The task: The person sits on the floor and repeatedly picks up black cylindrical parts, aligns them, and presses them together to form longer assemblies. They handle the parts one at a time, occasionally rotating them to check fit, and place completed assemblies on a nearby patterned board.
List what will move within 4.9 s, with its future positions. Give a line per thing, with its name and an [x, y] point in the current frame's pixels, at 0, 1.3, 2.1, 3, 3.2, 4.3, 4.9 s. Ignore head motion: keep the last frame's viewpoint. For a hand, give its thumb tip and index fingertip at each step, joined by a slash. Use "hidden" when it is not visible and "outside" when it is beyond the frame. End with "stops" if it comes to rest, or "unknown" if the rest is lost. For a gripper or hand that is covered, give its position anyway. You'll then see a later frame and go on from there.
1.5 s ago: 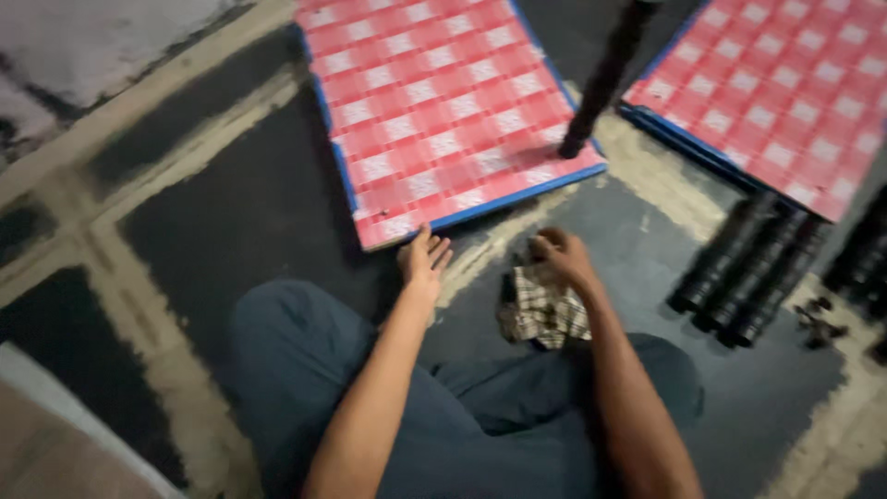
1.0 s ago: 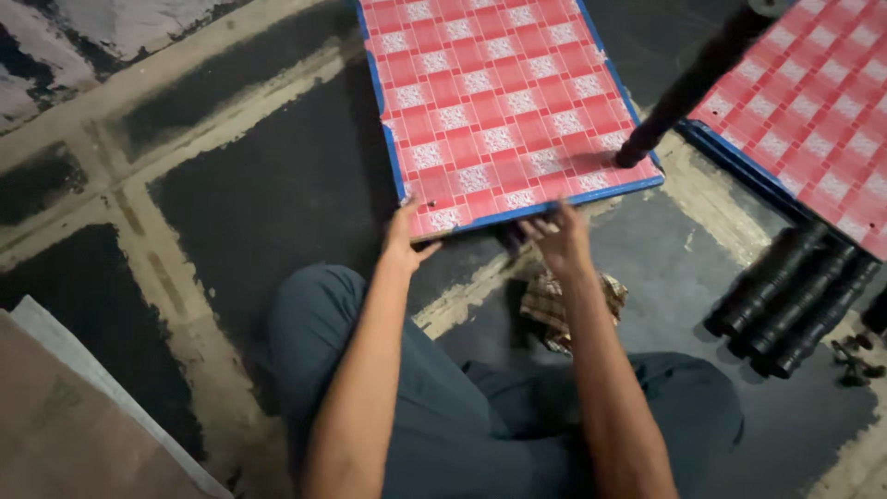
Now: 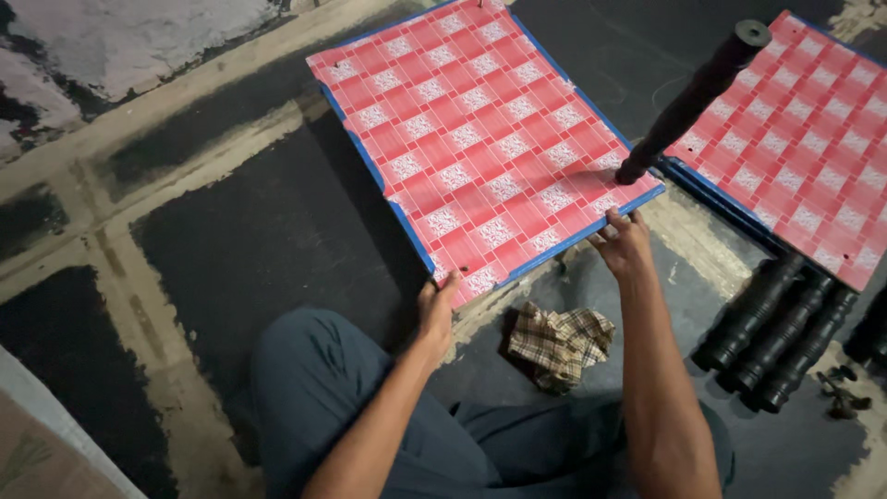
red checkered board with attached black leg: [478, 133] [487, 149] [478, 139] stops
beige plaid cloth: [559, 345] [565, 358] [583, 344] stops
black plastic tube segment with threaded end: [728, 340] [728, 340] [728, 340] [681, 325] [613, 319] [483, 278] [475, 275]
short black plastic tube segment: [768, 283] [768, 283] [768, 283] [706, 249] [595, 217] [450, 189] [421, 191]
left hand: [453, 274]/[455, 270] [455, 264]/[459, 259] [660, 317]/[650, 282] [590, 295]/[583, 277] [534, 261]/[529, 242] [456, 208]/[470, 217] [439, 208]/[446, 207]
right hand: [609, 212]/[619, 197] [539, 318]/[550, 307] [726, 306]/[703, 280] [683, 301]/[670, 306] [610, 301]/[602, 299] [481, 288]/[476, 295] [484, 296]/[487, 287]

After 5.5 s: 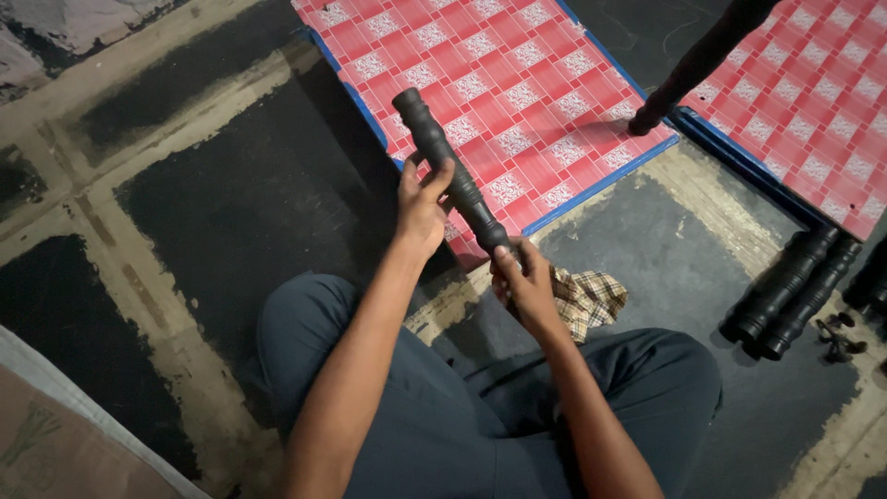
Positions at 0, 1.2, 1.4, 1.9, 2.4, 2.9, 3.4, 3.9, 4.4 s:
black plastic tube segment with threaded end: [485, 226] [491, 225] [493, 226] [497, 225] [514, 212] [523, 210] [521, 208] [527, 207] [500, 210]
short black plastic tube segment: [424, 130] [439, 123] [443, 120] [450, 116] [426, 119] [439, 109] [444, 108] [446, 107] [451, 110]
left hand: [449, 162]/[435, 147] [447, 163]/[457, 158] [459, 168]/[459, 157] [453, 161]/[461, 152] [452, 142]/[444, 142] [454, 137]/[426, 120] [453, 141]/[428, 117] [457, 142]/[428, 115] [500, 215]/[499, 213]
right hand: [501, 250]/[496, 249] [518, 244]/[501, 254] [522, 243]/[496, 253] [527, 242]/[500, 250] [527, 239]/[513, 238] [533, 239]/[520, 233] [531, 239]/[518, 232] [543, 231]/[514, 227] [534, 235]/[501, 239]

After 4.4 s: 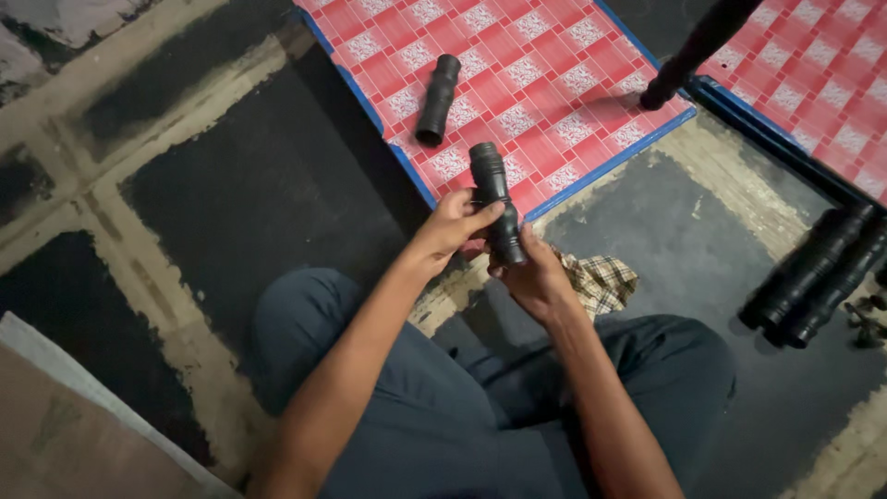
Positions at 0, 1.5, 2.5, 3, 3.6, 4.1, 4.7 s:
black plastic tube segment with threaded end: [496, 204] [474, 176] [478, 179] [488, 179] stops
left hand: [496, 209]/[496, 206] [485, 201]/[474, 167] [491, 198]/[474, 170] [509, 201]/[482, 173] [511, 206]/[489, 171] [507, 203]/[489, 161] [498, 193]/[488, 154]
right hand: [532, 228]/[500, 233] [520, 226]/[519, 229] [483, 235]/[516, 192] stops

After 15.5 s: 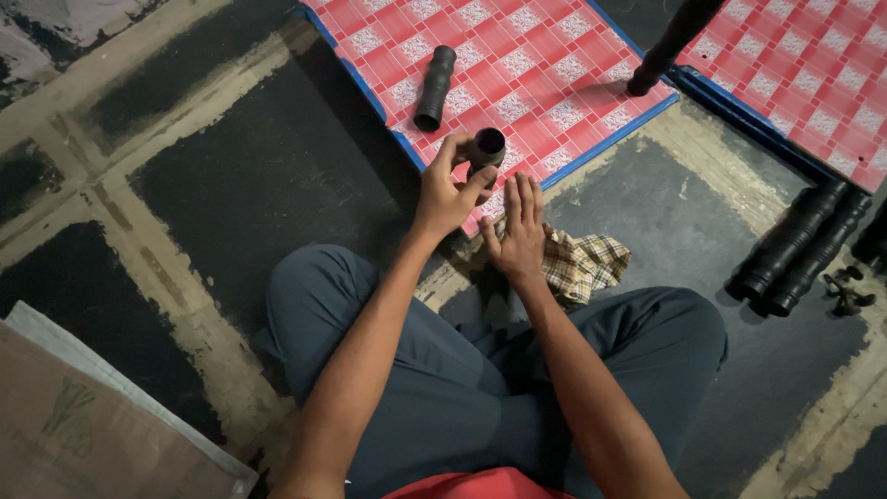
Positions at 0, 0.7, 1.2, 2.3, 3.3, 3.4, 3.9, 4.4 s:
left hand: [496, 170]/[481, 142] [493, 172]/[481, 135] [504, 176]/[478, 143] [507, 179]/[506, 121] [499, 168]/[508, 122] [491, 168]/[513, 120] [513, 168]/[495, 126] [493, 171]/[516, 117]

